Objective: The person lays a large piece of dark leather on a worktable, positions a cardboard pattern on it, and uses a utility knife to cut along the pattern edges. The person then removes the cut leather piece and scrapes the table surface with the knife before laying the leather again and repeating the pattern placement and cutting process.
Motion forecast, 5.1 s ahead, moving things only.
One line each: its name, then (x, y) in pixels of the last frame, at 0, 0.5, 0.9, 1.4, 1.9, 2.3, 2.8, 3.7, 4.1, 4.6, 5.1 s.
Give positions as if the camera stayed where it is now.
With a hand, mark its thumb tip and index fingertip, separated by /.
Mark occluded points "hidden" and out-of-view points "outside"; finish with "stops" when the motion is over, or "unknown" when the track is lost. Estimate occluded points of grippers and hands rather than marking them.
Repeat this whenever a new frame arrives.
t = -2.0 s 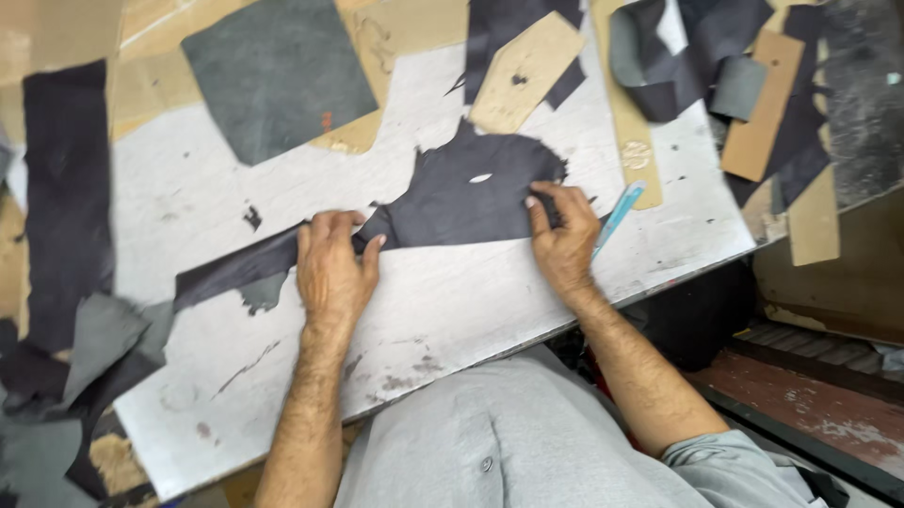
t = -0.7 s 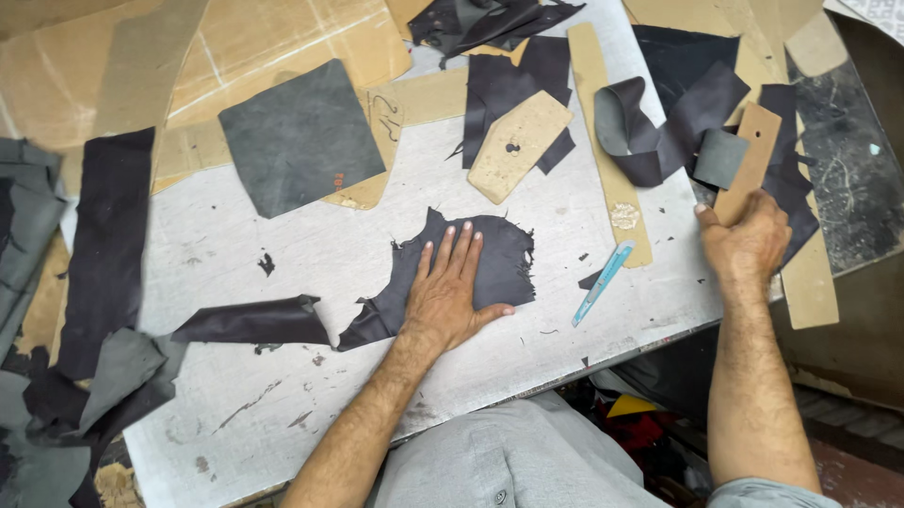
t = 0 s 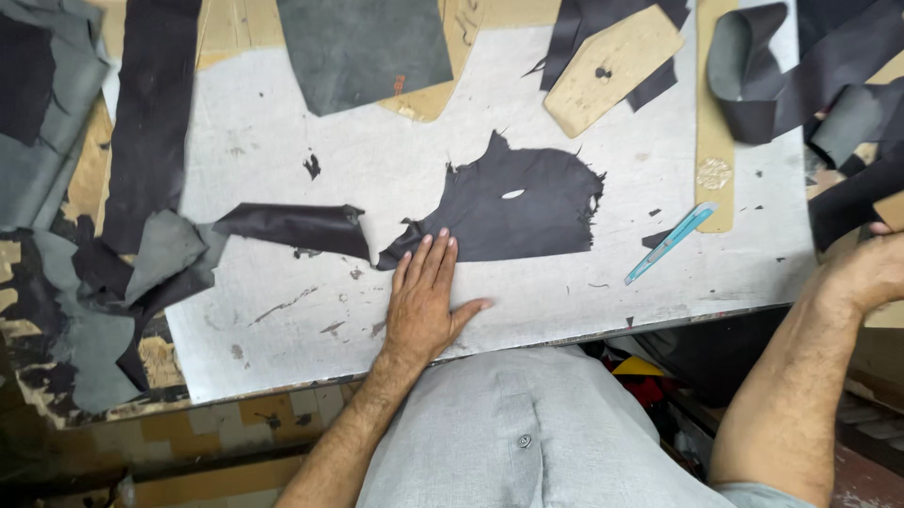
large irregular dark leather piece: (473, 214) (469, 195) stops
rectangular brown cardboard pattern: (890, 212) (504, 235) (503, 240) (504, 237) (504, 236) (499, 235) (536, 250) (511, 239) (539, 241) (506, 245) (507, 248)
blue utility knife: (671, 241) (671, 241) (671, 241) (671, 241) (669, 248) (644, 174) (457, 187) (555, 223) (597, 239) (460, 279) (448, 289)
left hand: (488, 306)/(449, 245) (455, 280)/(430, 244) (444, 277)/(437, 260) (441, 274)/(440, 261) (527, 318)/(505, 260) (537, 334)/(514, 260) (542, 333)/(517, 259) (507, 293)/(522, 253) (505, 251)/(543, 238) (508, 230)/(524, 229) (512, 225)/(529, 225)
right hand: (860, 184)/(872, 180) (547, 238)/(558, 201) (556, 266)/(563, 241) (568, 260)/(570, 250) (684, 268)/(652, 259) (624, 150)/(611, 140) (454, 250)/(431, 253) (676, 217)/(665, 211) (592, 235)/(594, 224) (451, 286)/(455, 264) (439, 305)/(438, 282)

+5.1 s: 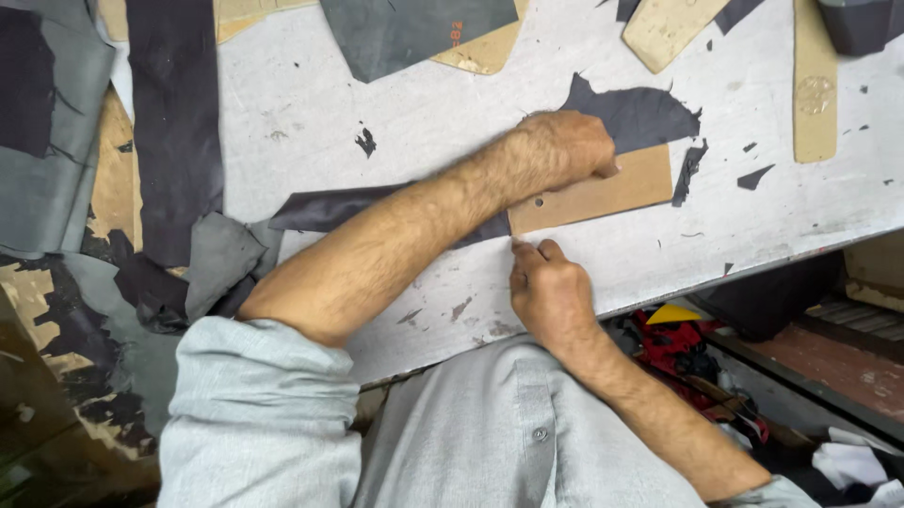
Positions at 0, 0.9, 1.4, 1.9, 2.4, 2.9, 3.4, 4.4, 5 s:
large irregular dark leather piece: (325, 210) (325, 210) (325, 210) (324, 218) (360, 202) (419, 126) (537, 152) (575, 139) (579, 183)
rectangular brown cardboard pattern: (593, 193) (611, 200) (828, 198) outside hidden hidden hidden hidden hidden
blue utility knife: (520, 247) (692, 135) outside outside (540, 208) (648, 17) (786, 154) (863, 140) (882, 179)
rectangular dark leather cutout: hidden (617, 286) (778, 151) hidden hidden hidden hidden hidden hidden
ragged dark leather offcut: (636, 114) (637, 146) hidden hidden hidden hidden hidden hidden hidden
left hand: (588, 168)/(605, 166) (617, 225)/(612, 156) (779, 246)/(770, 166) (454, 233)/(446, 217) (304, 272)/(243, 258) (200, 237)/(195, 234) (394, 272)/(400, 230) (419, 180)/(402, 165) (433, 229)/(398, 202)
right hand: (522, 265)/(517, 241) (668, 156)/(664, 140) (821, 204)/(824, 179) outside (506, 241)/(507, 193) (605, 26)/(615, 38) (756, 164)/(768, 153) (795, 142)/(804, 151) (811, 165)/(825, 169)

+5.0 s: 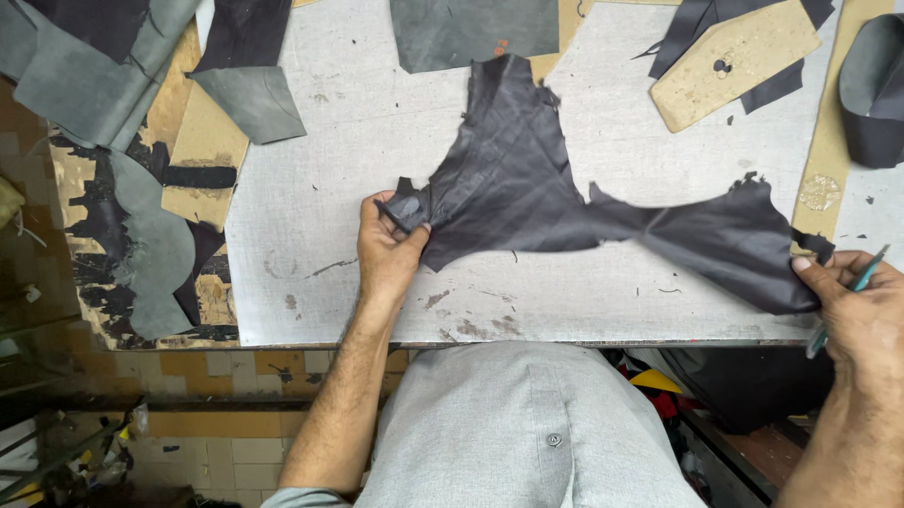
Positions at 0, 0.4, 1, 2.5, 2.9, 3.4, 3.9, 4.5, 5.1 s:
large irregular dark leather piece: (565, 219) (546, 225) (520, 192) (494, 205) (550, 233) stops
blue utility knife: (850, 294) (840, 239) stops
tapered beige cardboard pattern: (732, 63) (732, 63) (732, 63) (560, 200) (495, 195) (490, 190) (489, 189) (489, 184) (490, 194)
square grey leather piece: (473, 28) (473, 28) (473, 28) (473, 28) (473, 28) (473, 28) (473, 28) outside outside
left hand: (423, 224)/(399, 191) (545, 309)/(515, 213) (611, 302)/(583, 181) (496, 295)/(456, 227) (477, 271)/(461, 240) (475, 267)/(457, 235) (480, 265)/(457, 231) (480, 262)/(456, 227) (475, 269)/(453, 236)
right hand: (795, 265)/(807, 272) (796, 240)/(826, 247) (746, 164)/(835, 137) (598, 207)/(597, 175) (511, 211)/(522, 189) (519, 217)/(511, 182) (550, 40)/outside outside (773, 79)/(817, 50)

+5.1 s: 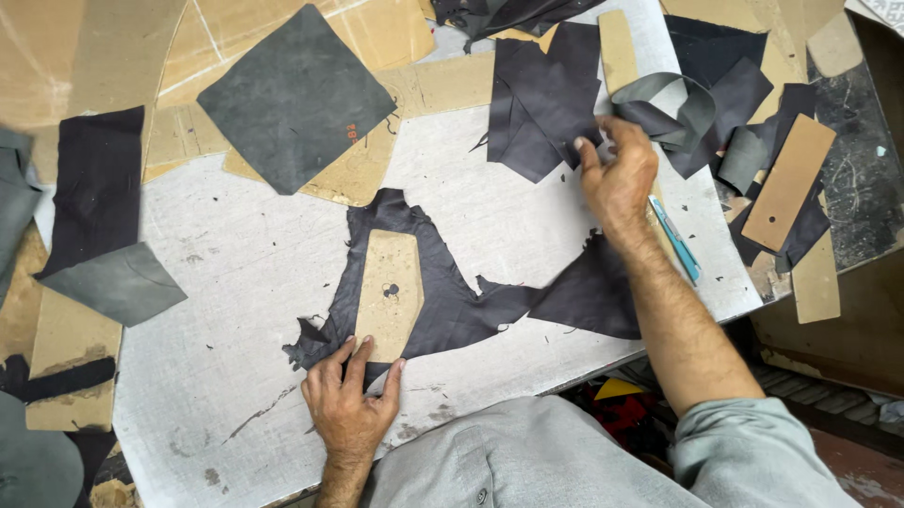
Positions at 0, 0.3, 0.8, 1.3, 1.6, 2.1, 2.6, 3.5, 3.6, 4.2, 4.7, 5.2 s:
blue utility knife: (675, 240) (675, 240) (675, 240) (675, 240) (675, 240) (675, 240) (675, 240) (675, 240) (675, 240) (663, 241) (653, 242) (686, 230)
stack of dark cut leather pieces: (544, 102) (544, 102) (549, 102) (539, 110) (542, 111) (563, 107) (559, 107) (532, 120) (528, 118) (512, 108) (528, 112) (528, 112)
curled dark leather strip: (667, 113) (642, 97) (662, 104) stops
left hand: (398, 367)/(367, 343) (397, 366)/(366, 342) (396, 365)/(365, 342) (395, 366)/(363, 343) (396, 366)/(364, 342) (396, 367)/(364, 344) (396, 367)/(364, 343) (397, 366)/(364, 341) (397, 366)/(365, 343) (400, 362)/(366, 339) (421, 360)/(396, 335) (458, 360)/(414, 322)
right hand: (575, 142)/(594, 116) (549, 106)/(569, 88) (573, 118)/(567, 98) (566, 109)/(544, 67) (597, 98)/(582, 88) (619, 70)/(607, 71) (611, 112)/(584, 110) (548, 123)/(539, 109) (540, 115)/(531, 95) (555, 100)/(552, 52) (659, 259)/(668, 241) (678, 241)/(672, 233)

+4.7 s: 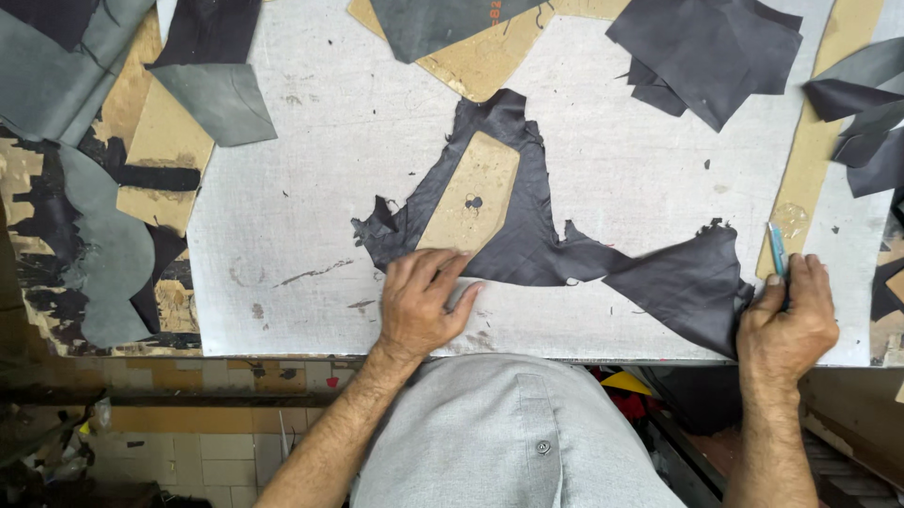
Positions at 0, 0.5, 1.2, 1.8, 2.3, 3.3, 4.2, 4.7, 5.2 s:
blue utility knife: (778, 254) (813, 258) (453, 169) (484, 134) (553, 205) (414, 288) (519, 241) (542, 198) (606, 166)
tapered beige cardboard pattern: (470, 202) (476, 198) (499, 164) (489, 187) (493, 201) (493, 204) (485, 206) (487, 200) (475, 259)
left hand: (477, 284)/(462, 251) (512, 298)/(482, 245) (535, 340)/(482, 254) (457, 237)/(476, 196) (450, 215)/(482, 166) (442, 235)/(495, 160) (437, 235)/(494, 166) (471, 257)/(473, 171) (453, 304)/(433, 233)
right hand: (775, 275)/(797, 259) (806, 264)/(801, 253) (455, 242)/(433, 236) (510, 142)/(503, 128) (570, 218)/(571, 204) (438, 304)/(429, 284) (472, 287)/(455, 274) (573, 207)/(548, 193) (469, 193)/(474, 166)

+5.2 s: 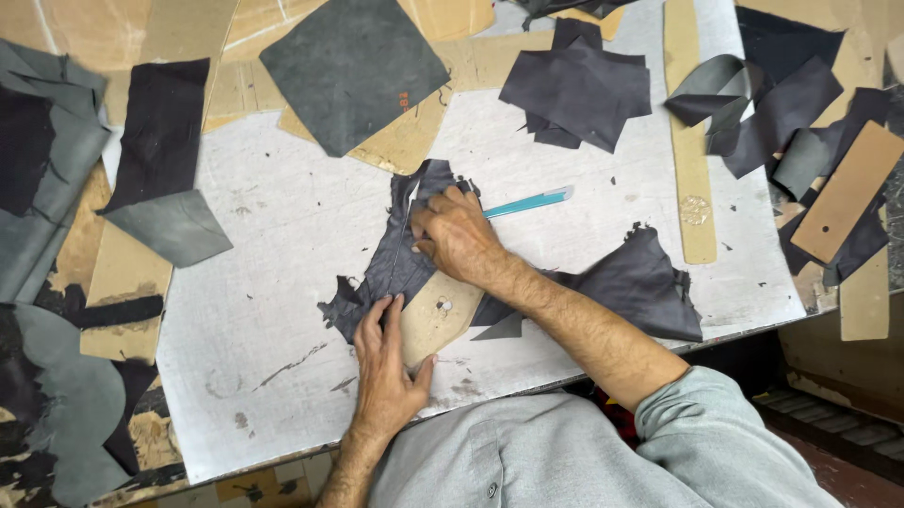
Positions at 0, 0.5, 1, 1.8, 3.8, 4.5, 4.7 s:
large irregular dark leather piece: (565, 286) (565, 286) (565, 286) (535, 282) hidden hidden hidden
tapered beige cardboard pattern: (439, 310) (437, 313) (448, 315) hidden (590, 76) stops
tapered dark leather cutout: (410, 275) (412, 283) (588, 79) hidden hidden hidden hidden
crumpled dark leather scrap: (565, 7) (565, 7) (565, 7) hidden outside (475, 270) (451, 259)
left hand: (432, 359)/(397, 297) (447, 346)/(387, 302) (449, 351)/(407, 312) (349, 373)/(362, 374) (418, 301)/(395, 272) (410, 313)/(412, 264) (376, 313)/(375, 252)
right hand: (421, 253)/(420, 228) (419, 275)/(402, 253) (534, 201)/(530, 137) (684, 238)/(700, 229) outside (574, 246)/(563, 218) (598, 256)/(578, 233)

